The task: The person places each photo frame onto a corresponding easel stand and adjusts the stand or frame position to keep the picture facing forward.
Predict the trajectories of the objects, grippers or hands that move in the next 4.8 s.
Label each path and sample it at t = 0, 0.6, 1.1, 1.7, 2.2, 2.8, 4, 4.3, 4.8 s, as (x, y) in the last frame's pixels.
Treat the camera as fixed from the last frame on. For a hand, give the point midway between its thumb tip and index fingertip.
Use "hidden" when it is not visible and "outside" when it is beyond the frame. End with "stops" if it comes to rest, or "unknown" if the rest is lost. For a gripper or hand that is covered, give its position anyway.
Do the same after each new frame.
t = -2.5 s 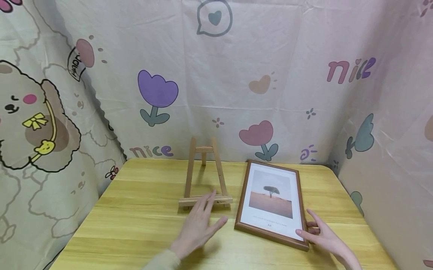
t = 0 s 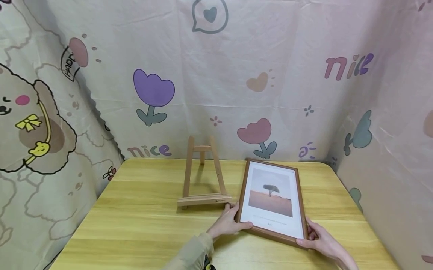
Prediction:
wooden photo frame with tree picture: (271, 200) (271, 200) (272, 197) (272, 195) (274, 194) (276, 188) (266, 163) (258, 158) (241, 152)
left hand: (242, 215) (241, 216) (242, 216) (242, 216) (243, 216) (245, 211) (232, 194) (224, 190) (209, 188)
right hand: (300, 231) (299, 233) (301, 231) (301, 230) (303, 230) (305, 227) (294, 201) (285, 195) (269, 188)

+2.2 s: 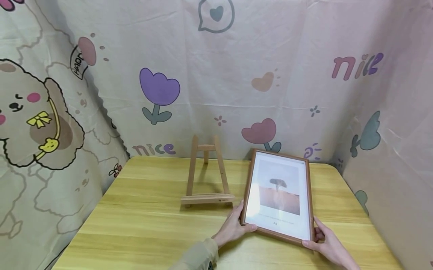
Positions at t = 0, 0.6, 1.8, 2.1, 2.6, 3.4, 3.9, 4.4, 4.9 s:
wooden photo frame with tree picture: (278, 195) (280, 189) (270, 163) (262, 158) (245, 152) (222, 148) (212, 148) (208, 148) (205, 149)
left hand: (246, 215) (248, 211) (236, 194) (227, 190) (212, 187) (190, 185) (181, 185) (177, 184) (175, 185)
right hand: (307, 231) (309, 228) (298, 202) (289, 196) (273, 188) (249, 182) (240, 181) (235, 180) (232, 181)

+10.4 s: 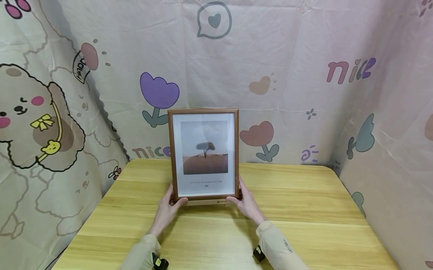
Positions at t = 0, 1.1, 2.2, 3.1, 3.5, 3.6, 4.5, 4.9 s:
wooden photo frame with tree picture: (205, 154) (211, 154) (220, 154) (229, 154) (231, 154) (232, 154) stops
small wooden easel stand: (206, 202) (212, 203) (220, 202) (227, 203) (229, 203) stops
left hand: (173, 192) (179, 190) (187, 190) (195, 189) (198, 189) (198, 189) stops
right hand: (229, 187) (235, 188) (242, 189) (249, 190) (252, 191) (253, 191) stops

